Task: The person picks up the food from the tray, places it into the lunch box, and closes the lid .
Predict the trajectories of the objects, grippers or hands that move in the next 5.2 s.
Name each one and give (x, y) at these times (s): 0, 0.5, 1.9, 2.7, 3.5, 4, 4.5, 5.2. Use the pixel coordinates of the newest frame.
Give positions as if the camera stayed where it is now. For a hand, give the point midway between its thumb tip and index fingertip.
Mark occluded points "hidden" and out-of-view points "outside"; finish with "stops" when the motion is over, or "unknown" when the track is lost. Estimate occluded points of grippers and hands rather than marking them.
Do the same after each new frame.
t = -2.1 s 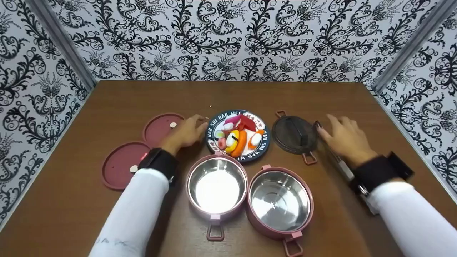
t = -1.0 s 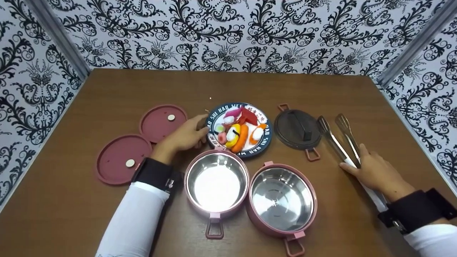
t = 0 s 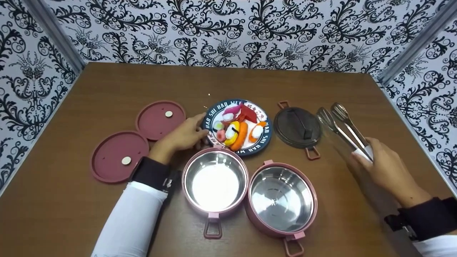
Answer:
metal tongs: (361, 148) (339, 146) (305, 151) (305, 151) (294, 154) (277, 172) (268, 174) (261, 175)
orange salmon sushi: (258, 131) (258, 131) (258, 131) (256, 133) (238, 132) (212, 162) (207, 174) (203, 177)
right hand: (361, 147) (337, 145) (306, 154) (305, 153) (296, 157) (277, 174) (264, 177) (258, 178)

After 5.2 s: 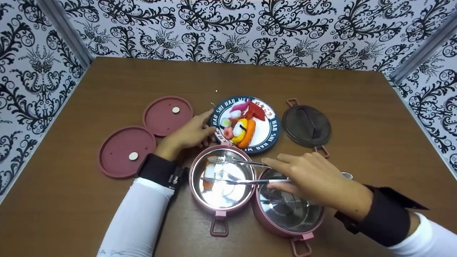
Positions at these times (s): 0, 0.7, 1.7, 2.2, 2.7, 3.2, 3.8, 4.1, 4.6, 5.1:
metal tongs: (271, 174) (283, 159) (278, 127) (275, 127) (276, 130) (278, 130) (286, 129) (290, 133) (296, 163) (291, 185)
long pinkish-red fish sushi: (237, 114) (237, 114) (237, 114) (237, 114) (237, 114) (237, 115) (237, 111) (233, 112) (229, 139) (226, 165)
right hand: (267, 177) (277, 160) (276, 128) (272, 129) (275, 132) (276, 133) (282, 132) (286, 136) (296, 166) (290, 187)

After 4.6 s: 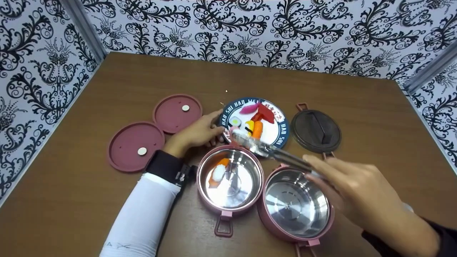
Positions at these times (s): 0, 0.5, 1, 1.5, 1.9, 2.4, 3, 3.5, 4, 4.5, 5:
metal tongs: (307, 168) (300, 189) (293, 190) (294, 196) (294, 194) (305, 157) (315, 137) (313, 133) stops
long pinkish-red fish sushi: (239, 139) (234, 166) (231, 171) (232, 177) stops
right hand: (307, 170) (299, 192) (291, 192) (288, 200) (287, 196) (302, 160) (312, 137) (308, 135) (309, 134) (306, 137) (307, 141)

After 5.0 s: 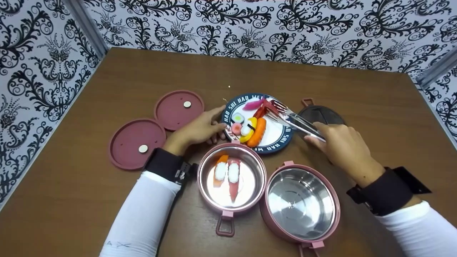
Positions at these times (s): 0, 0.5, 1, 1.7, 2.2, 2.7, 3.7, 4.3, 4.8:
metal tongs: (316, 133) (319, 134) (319, 140) (300, 169) (292, 191) (292, 193) (315, 161) (314, 128) (306, 117)
dark red tuna sushi: (271, 109) (272, 108) (263, 108) (233, 142) (225, 177) (223, 191) stops
right hand: (312, 139) (315, 136) (313, 140) (296, 172) (288, 195) (287, 198) (307, 160) (304, 132) (298, 119)

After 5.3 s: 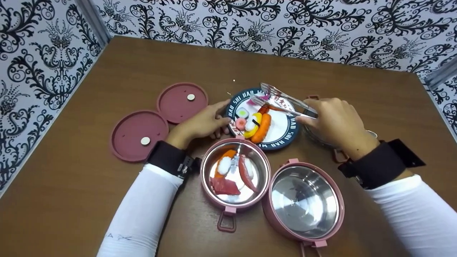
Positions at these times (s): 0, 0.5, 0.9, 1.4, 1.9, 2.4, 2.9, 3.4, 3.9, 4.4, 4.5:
metal tongs: (308, 112) (308, 112) (308, 112) (308, 111) (309, 112) (308, 112) (313, 116) (312, 138) (309, 171) (306, 185) (307, 185)
magenta sushi: (258, 99) (258, 99) (259, 98) (256, 94) (258, 95) (257, 95) (256, 92) (245, 112) (237, 147) (235, 170) (235, 170)
right hand: (300, 113) (298, 115) (298, 116) (297, 115) (298, 115) (297, 116) (303, 116) (306, 139) (307, 174) (301, 188) (301, 188)

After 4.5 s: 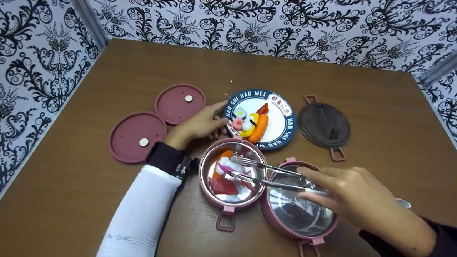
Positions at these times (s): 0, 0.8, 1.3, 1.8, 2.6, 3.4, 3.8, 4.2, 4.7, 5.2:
metal tongs: (304, 183) (313, 165) (310, 145) (304, 139) (302, 136) (302, 133) (303, 135) (307, 135) (328, 147) (355, 183)
magenta sushi: (233, 170) (238, 194) stops
yellow egg sushi: (250, 125) (250, 125) (250, 125) (250, 125) (250, 125) (250, 123) (251, 123) (253, 120) (262, 123) (279, 147)
right hand: (298, 187) (307, 168) (303, 146) (295, 137) (295, 135) (296, 140) (295, 138) (299, 137) (322, 147) (350, 185)

